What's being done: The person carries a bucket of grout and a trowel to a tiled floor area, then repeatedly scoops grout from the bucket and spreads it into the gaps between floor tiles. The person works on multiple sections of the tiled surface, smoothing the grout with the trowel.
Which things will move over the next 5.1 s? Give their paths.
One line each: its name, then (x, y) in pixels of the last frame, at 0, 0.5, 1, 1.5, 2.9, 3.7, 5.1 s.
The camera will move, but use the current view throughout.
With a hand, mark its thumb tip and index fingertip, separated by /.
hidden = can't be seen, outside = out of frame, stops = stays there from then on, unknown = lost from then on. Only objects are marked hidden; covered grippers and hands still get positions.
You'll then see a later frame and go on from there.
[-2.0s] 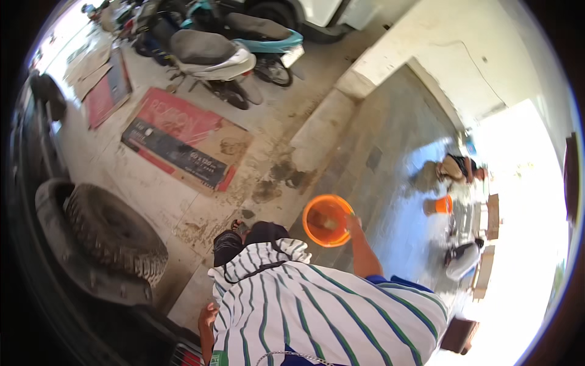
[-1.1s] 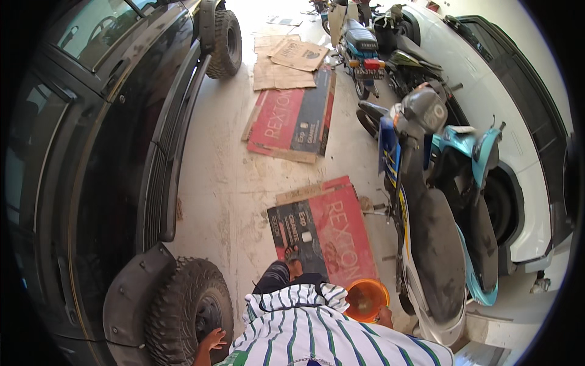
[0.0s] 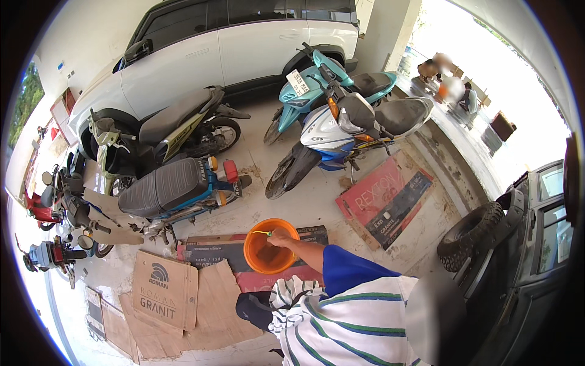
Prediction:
orange plastic bucket: (271, 246) (197, 276) (120, 284) (83, 304) (52, 303) hidden hidden
left hand: (246, 345)/(239, 344) outside (103, 360)/(104, 362) unknown
right hand: (271, 238)/(275, 241) (187, 269)/(191, 270) (111, 286)/(113, 286) (75, 298)/(77, 300) (48, 303)/(49, 304) unknown

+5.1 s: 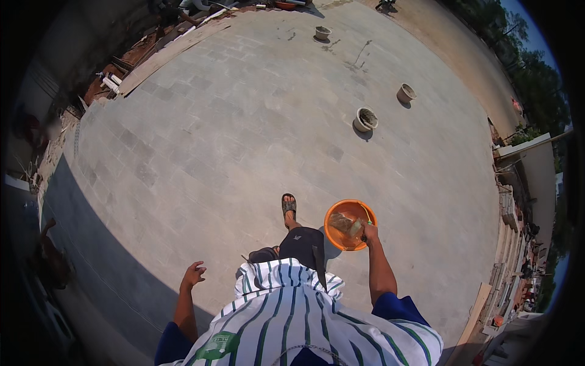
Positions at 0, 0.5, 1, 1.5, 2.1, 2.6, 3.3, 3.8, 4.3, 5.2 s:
orange plastic bucket: (350, 225) (300, 128) (270, 109) stops
white grout bucket: (322, 33) (322, 33) (322, 33) (322, 33) (322, 33) (322, 33) (322, 33) (322, 33) (321, 32) (311, 25)
left hand: (199, 274)/(199, 267) (217, 226)/(216, 225) (222, 210)/(223, 212) (222, 200)/(222, 203) (196, 87)/(196, 89) (203, 49)/(205, 52) (275, 5)/(275, 7) (306, 26)/(299, 28) (315, 30)/(315, 31) (309, 18)/(308, 19)
right hand: (358, 221)/(360, 226) (306, 126)/(309, 129) (275, 105)/(277, 106) (276, 104)/(278, 107) (288, 112)/(291, 118) (296, 34)/(296, 38) (275, 35)/(275, 37) (301, 11)/(300, 13) (276, 15)/(274, 18) (241, 16)/(240, 19)

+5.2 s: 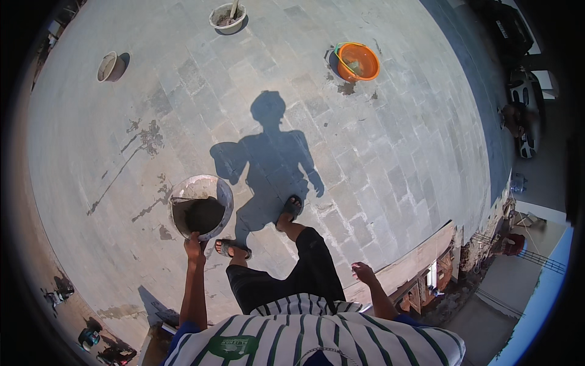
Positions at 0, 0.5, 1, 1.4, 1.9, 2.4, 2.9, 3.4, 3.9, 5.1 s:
white grout bucket: (201, 208) (272, 117) (291, 96) (297, 113) (292, 118) (290, 119) (292, 115) (292, 109) (290, 117) (296, 112)
pale green sponge: (351, 68) (351, 68) (351, 68) (351, 68) (351, 68) (351, 68) (352, 73) (353, 64) (352, 61) (306, 101)
left hand: (195, 232)/(198, 231) (265, 140)/(261, 138) (290, 109)/(283, 112) (290, 123)/(284, 127) (289, 133)/(288, 134) (289, 137)/(286, 137) (290, 132)/(286, 132) (287, 130)/(286, 129) (286, 134)/(286, 133) (293, 129)/(286, 128)
right hand: (353, 266)/(352, 263) (389, 186)/(387, 184) (364, 74)/(361, 74) (347, 67)/(345, 63) (336, 62)/(336, 57) (342, 71)/(342, 65) (344, 69)/(344, 71) (347, 63)/(344, 60) (348, 57)/(345, 54) (299, 102)/(294, 98)

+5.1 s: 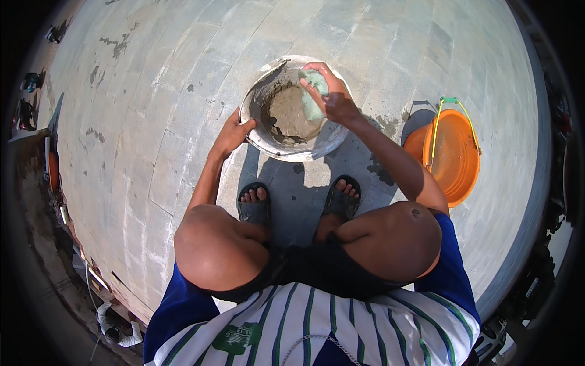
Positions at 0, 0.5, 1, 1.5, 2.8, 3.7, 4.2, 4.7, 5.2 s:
white grout bucket: (296, 108) (298, 106) (297, 107) (282, 109) (301, 102) (267, 117) (260, 118) stops
pale green sponge: (314, 94) (306, 97) (419, 96) (443, 183) hidden hidden hidden hidden hidden
small green-handled trowel: hidden hidden hidden hidden (477, 148) (273, 95) (261, 107) (255, 115) (272, 123)
left hand: (255, 120)/(254, 109) (256, 118)/(255, 105) (253, 119)/(253, 111) (248, 119)/(249, 115) (266, 128)/(266, 122) (235, 142)/(230, 125) (227, 141)/(222, 126) (225, 135)/(217, 120) (227, 134)/(220, 116)
right hand: (304, 85)/(307, 69) (297, 92)/(294, 73) (413, 89)/(417, 72) (430, 176)/(436, 164) (487, 143)/(498, 153) (285, 101)/(285, 91) (271, 110)/(273, 110) (269, 118)/(270, 118) (286, 126)/(288, 124)

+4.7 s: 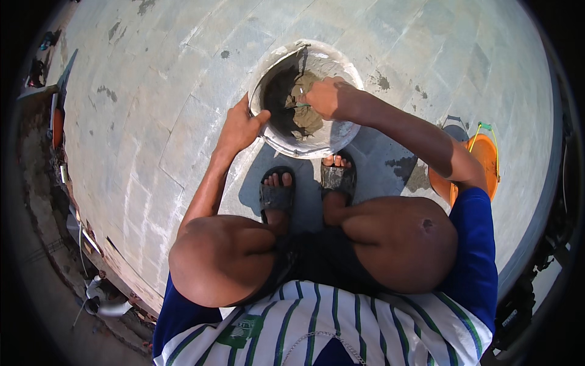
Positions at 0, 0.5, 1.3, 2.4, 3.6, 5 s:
small green-handled trowel: (300, 97) (314, 108) (302, 82) (335, 115) (289, 104) (311, 102)
left hand: (265, 112)/(257, 95) (269, 112)/(262, 91) (268, 110)/(260, 91) (271, 116)/(266, 105) (266, 120)/(259, 107) (269, 118)/(261, 104)
right hand: (315, 103)/(314, 104) (328, 114)/(330, 113) (324, 89)/(307, 80) (355, 110)/(351, 109) (303, 107)/(291, 103) (324, 106)/(315, 104)

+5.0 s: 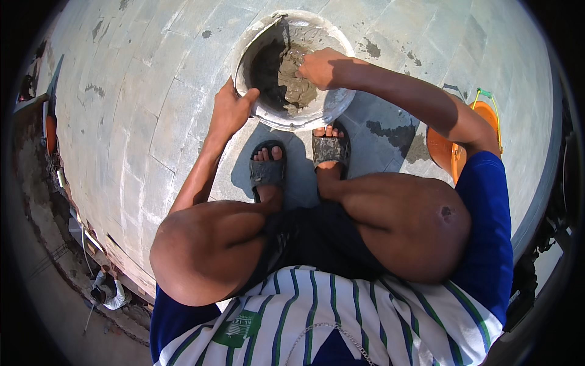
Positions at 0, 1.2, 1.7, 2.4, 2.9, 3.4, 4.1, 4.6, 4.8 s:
white grout bucket: (294, 70) (289, 70) (278, 70) (300, 70) (299, 69) (303, 69) (296, 67) (290, 62) (288, 66)
small green-handled trowel: (298, 72) (276, 59) hidden hidden hidden (292, 70) (298, 75) (303, 79) (295, 88)
left hand: (254, 90)/(245, 78) (246, 90)/(240, 79) (244, 84)/(244, 71) (255, 85)/(249, 65) (256, 88)/(249, 74) (260, 85)/(252, 70) (248, 84)/(249, 80) (246, 77)/(244, 78) (246, 87)/(243, 87)
right hand: (311, 75)/(303, 74) (296, 62)/(289, 59) (296, 79)/(299, 75) (308, 86)/(307, 84) (321, 78)/(318, 74) (293, 69)/(289, 67) (313, 95)/(313, 92) (312, 89)/(306, 84) (304, 92)/(302, 88)

